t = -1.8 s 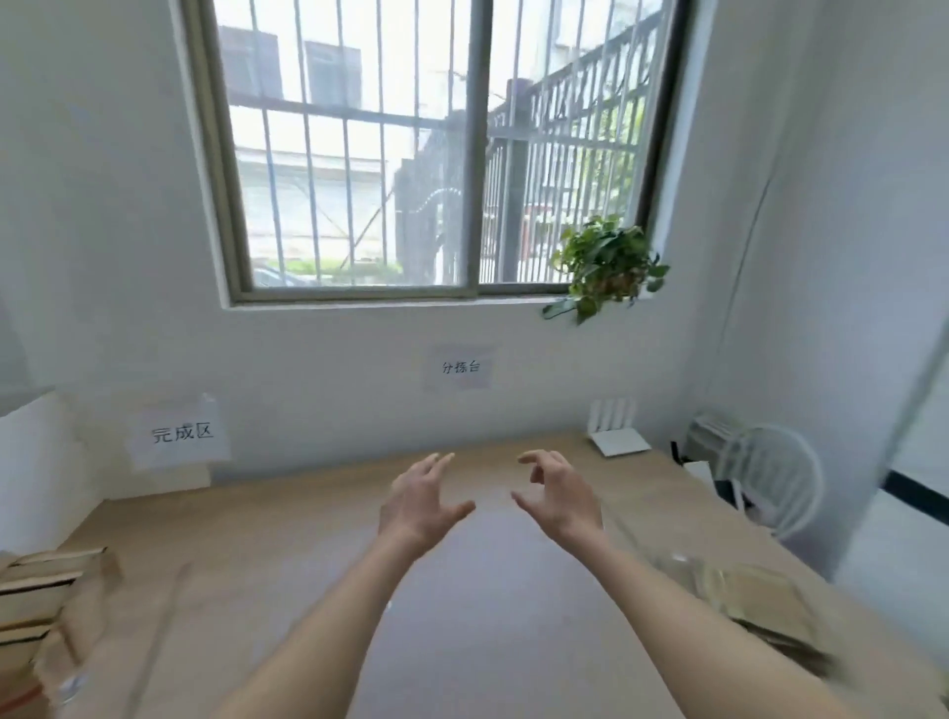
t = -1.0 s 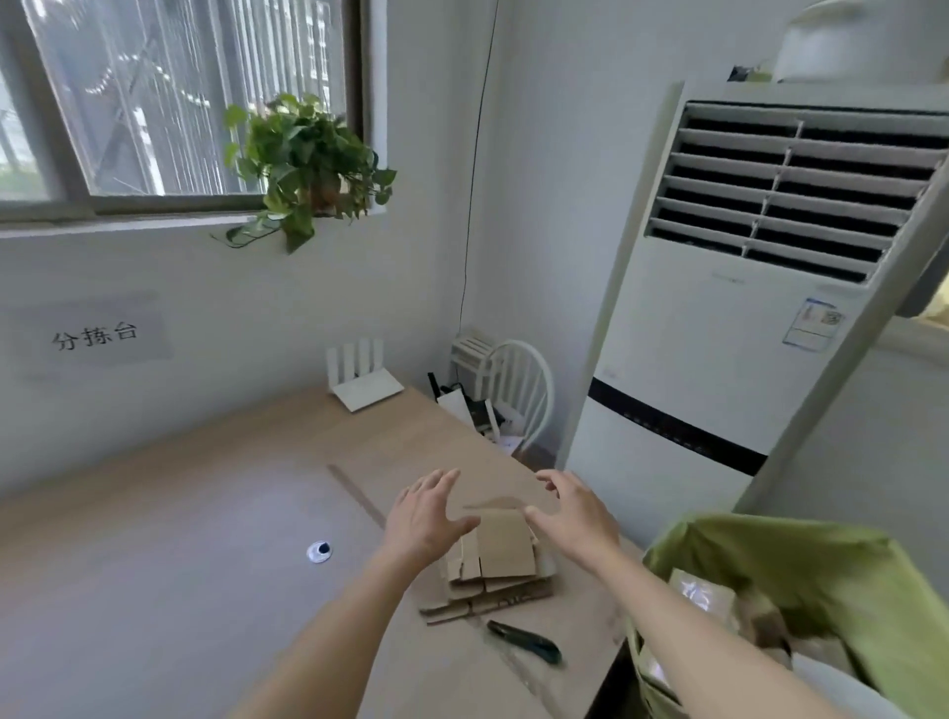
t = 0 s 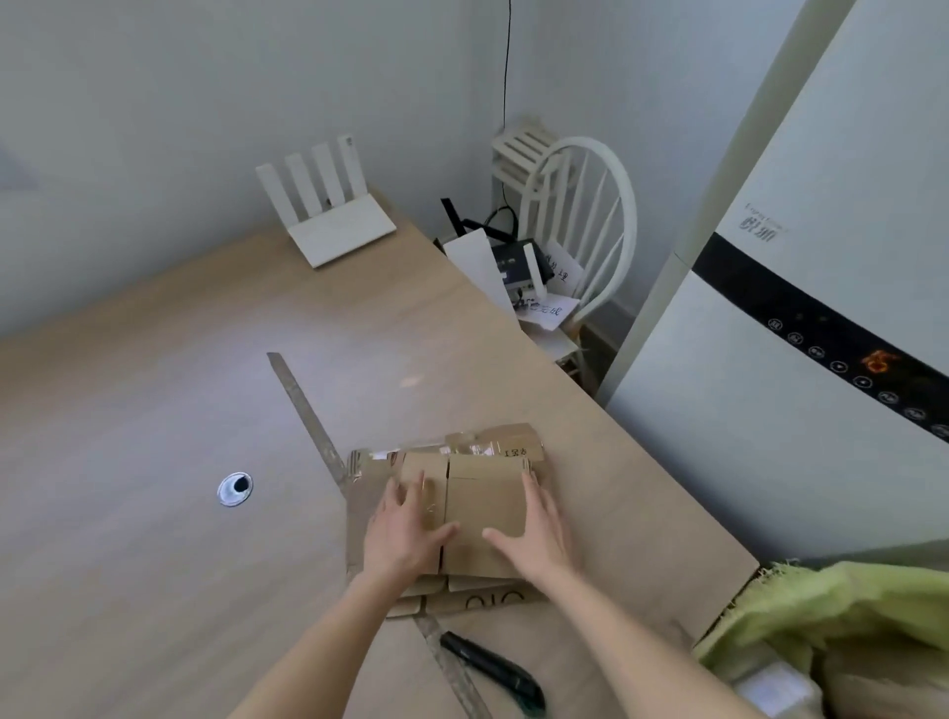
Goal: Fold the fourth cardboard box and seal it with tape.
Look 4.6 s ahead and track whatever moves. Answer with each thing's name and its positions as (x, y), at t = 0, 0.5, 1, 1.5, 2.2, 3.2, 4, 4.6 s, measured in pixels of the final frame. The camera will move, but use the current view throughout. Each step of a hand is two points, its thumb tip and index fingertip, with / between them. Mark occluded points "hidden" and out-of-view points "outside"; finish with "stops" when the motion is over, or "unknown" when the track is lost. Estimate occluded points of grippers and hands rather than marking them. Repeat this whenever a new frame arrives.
small plain brown cardboard box: (469, 513) (437, 523) outside outside outside outside outside outside
left hand: (462, 522)/(419, 467) (441, 538)/(374, 454) outside outside outside outside outside outside
right hand: (483, 527)/(529, 469) (448, 523)/(482, 444) outside outside outside outside outside outside

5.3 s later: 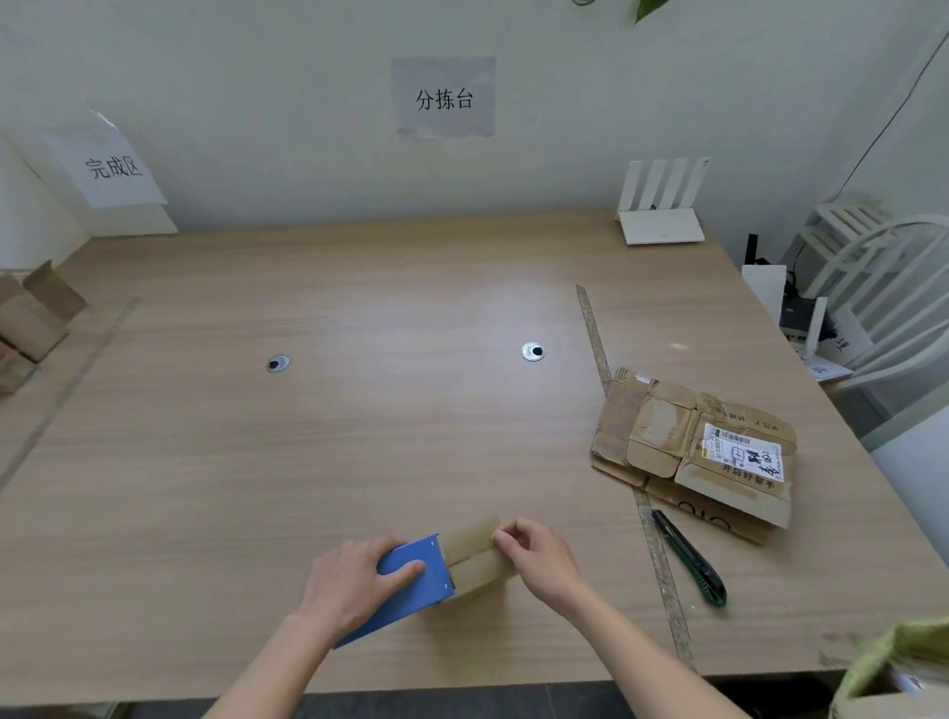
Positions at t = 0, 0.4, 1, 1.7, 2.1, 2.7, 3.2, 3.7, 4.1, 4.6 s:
small plain brown cardboard box: (474, 559) (468, 571) (463, 581) (468, 582) (466, 583) (471, 582) (462, 595) (468, 585) (462, 585) (479, 583)
blue tape dispenser with tape roll: (403, 584) (399, 591) (390, 602) (394, 599) (392, 601) (397, 602) (390, 600) (351, 622) (374, 630) (378, 629)
left hand: (414, 557)/(414, 550) (412, 565)/(413, 547) (405, 575)/(403, 553) (408, 575)/(404, 556) (406, 576)/(403, 557) (411, 579)/(409, 560) (411, 578)/(408, 557) (378, 600)/(366, 584) (399, 604)/(374, 599) (405, 602)/(377, 601)
right hand: (495, 534)/(496, 548) (498, 533)/(494, 547) (498, 556)/(493, 567) (499, 563)/(500, 576) (501, 565)/(496, 575) (492, 564)/(509, 556) (470, 614)/(446, 548) (503, 599)/(463, 538) (434, 579)/(470, 558) (433, 594)/(448, 559)

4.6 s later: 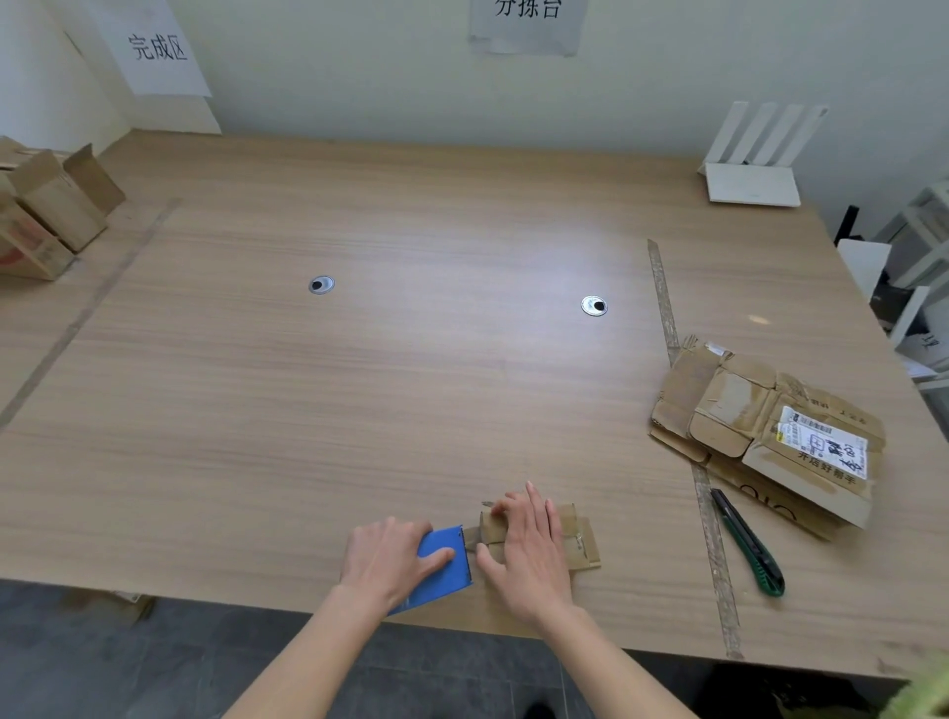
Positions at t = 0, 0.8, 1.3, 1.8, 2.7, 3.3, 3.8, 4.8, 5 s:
small plain brown cardboard box: (531, 537) (533, 542) (524, 535) (545, 505) (554, 518) stops
blue tape dispenser with tape roll: (427, 568) (402, 570) (409, 553) (426, 536) (482, 508) (483, 503) (487, 509) (492, 459) (502, 461)
left hand: (452, 545)/(419, 539) (449, 534)/(430, 535) (425, 566)/(403, 542) (438, 521)/(431, 493) (495, 504)/(492, 459) (495, 501)/(495, 454) (500, 506)/(503, 458) (488, 502)/(499, 455) (494, 504)/(509, 458)
right hand: (482, 541)/(497, 508) (483, 553)/(490, 517) (473, 555)/(474, 505) (528, 549)/(516, 499) (532, 490)/(507, 483) (521, 476)/(506, 453) (515, 482)/(492, 478) (553, 485)/(552, 455) (549, 476)/(542, 453)

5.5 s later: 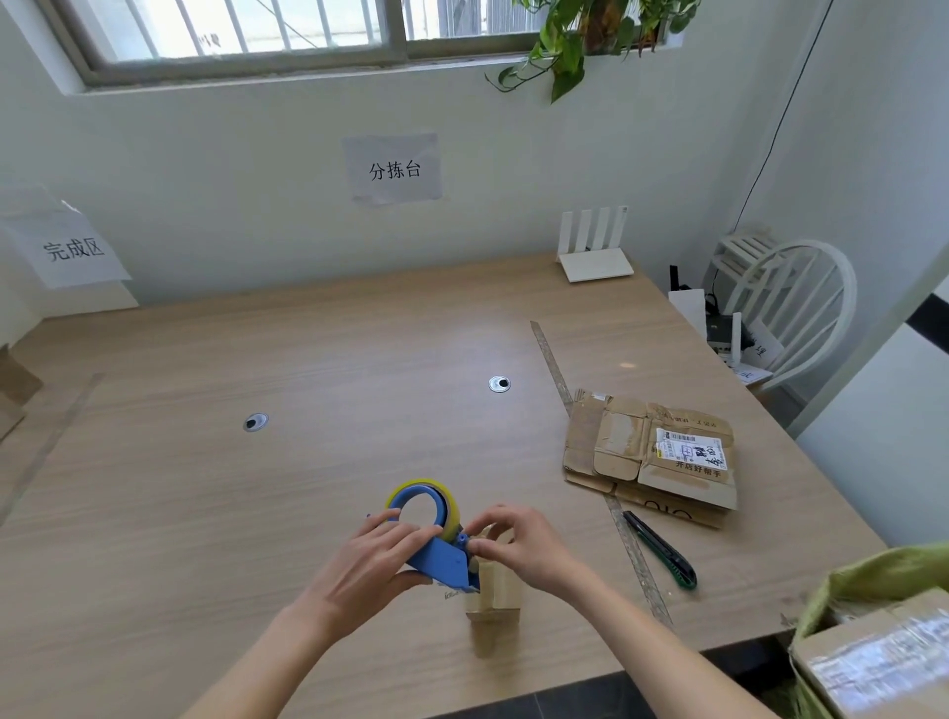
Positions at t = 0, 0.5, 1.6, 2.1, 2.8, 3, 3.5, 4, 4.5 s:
blue tape dispenser with tape roll: (430, 535) (433, 541) (411, 534) (421, 528) (438, 575) (438, 597) (440, 623) (437, 627) (412, 619)
left hand: (428, 577)/(438, 533) (435, 574)/(445, 540) (412, 563)/(415, 537) (422, 557)/(427, 524) (434, 572)/(437, 537) (436, 587)/(437, 558) (444, 610)/(441, 582) (442, 617)/(434, 594) (422, 607)/(413, 591)
right hand: (466, 542)/(464, 535) (454, 554)/(459, 556) (479, 522)/(479, 530) (497, 520)/(478, 529) (495, 566)/(493, 561) (502, 589)/(501, 584) (513, 612)/(516, 612) (519, 615)/(523, 618) (530, 614)/(531, 613)

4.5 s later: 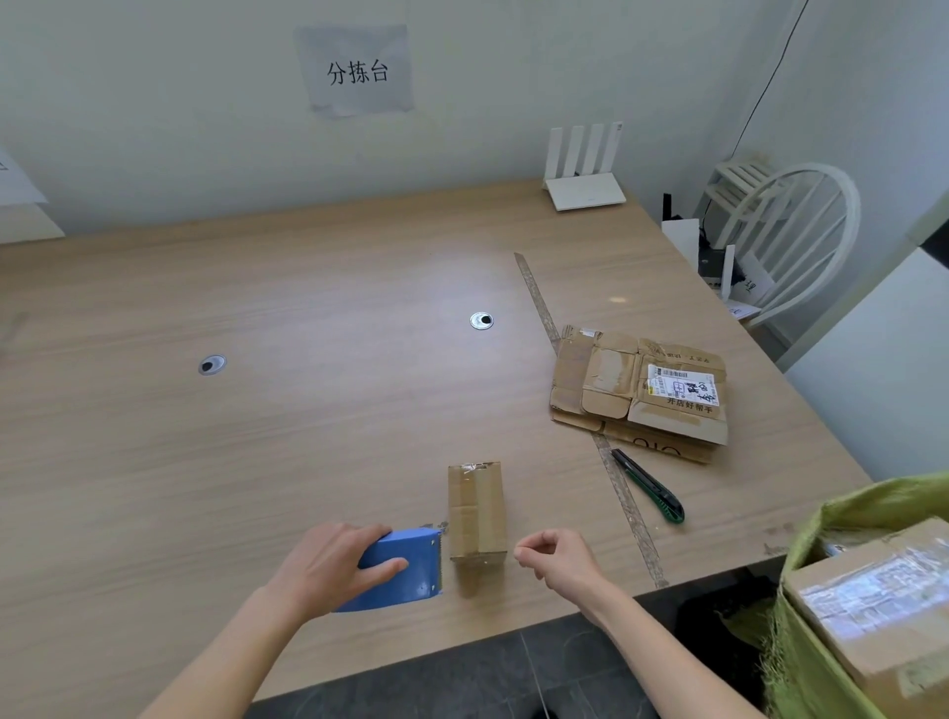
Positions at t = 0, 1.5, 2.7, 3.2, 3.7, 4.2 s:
small plain brown cardboard box: (477, 513) (461, 494) (465, 493) (466, 492) (463, 493) (474, 489)
blue tape dispenser with tape roll: (391, 569) (394, 557) (397, 547) (358, 549) (346, 556) (346, 556)
left hand: (402, 556)/(392, 538) (402, 542)/(393, 533) (415, 530)/(384, 536) (373, 561)/(348, 550) (466, 545)/(461, 502) (465, 542)/(462, 509)
right hand: (518, 556)/(519, 555) (458, 540)/(464, 482) (451, 531)/(467, 483) (439, 547)/(466, 498) (473, 536)/(464, 489) (494, 546)/(470, 493)

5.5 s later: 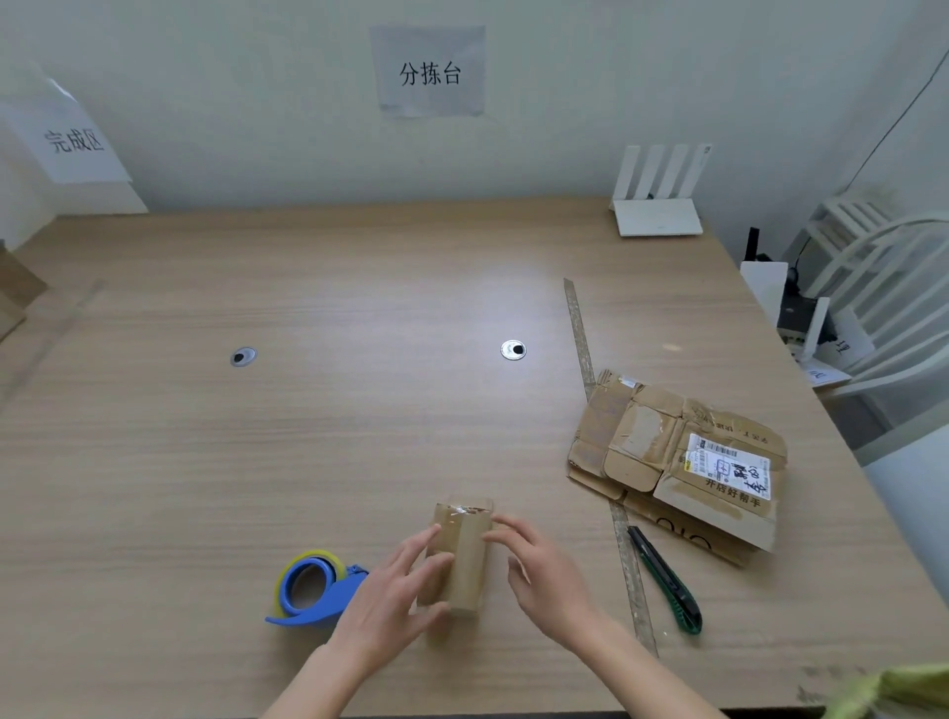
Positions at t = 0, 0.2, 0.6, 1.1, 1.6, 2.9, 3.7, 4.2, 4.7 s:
small plain brown cardboard box: (460, 556) (458, 554) (462, 544) (477, 531) stops
blue tape dispenser with tape roll: (316, 590) (316, 590) (316, 590) (316, 590) (323, 589) (221, 444) (345, 566) (385, 591) (388, 576)
left hand: (450, 609)/(452, 559) (438, 571)/(426, 519) (439, 568)/(428, 520) (456, 562)/(450, 517) (393, 597)/(378, 558) (194, 475)/(222, 387) (358, 565)/(377, 512) (401, 585)/(410, 541) (404, 563)/(412, 524)
right hand: (515, 562)/(485, 535) (463, 584)/(484, 541) (484, 585)/(478, 506) (504, 549)/(497, 501) (488, 540)/(487, 493) (293, 427)/(284, 436) (503, 551)/(510, 560) (518, 584)/(519, 576) (521, 569)/(530, 552)

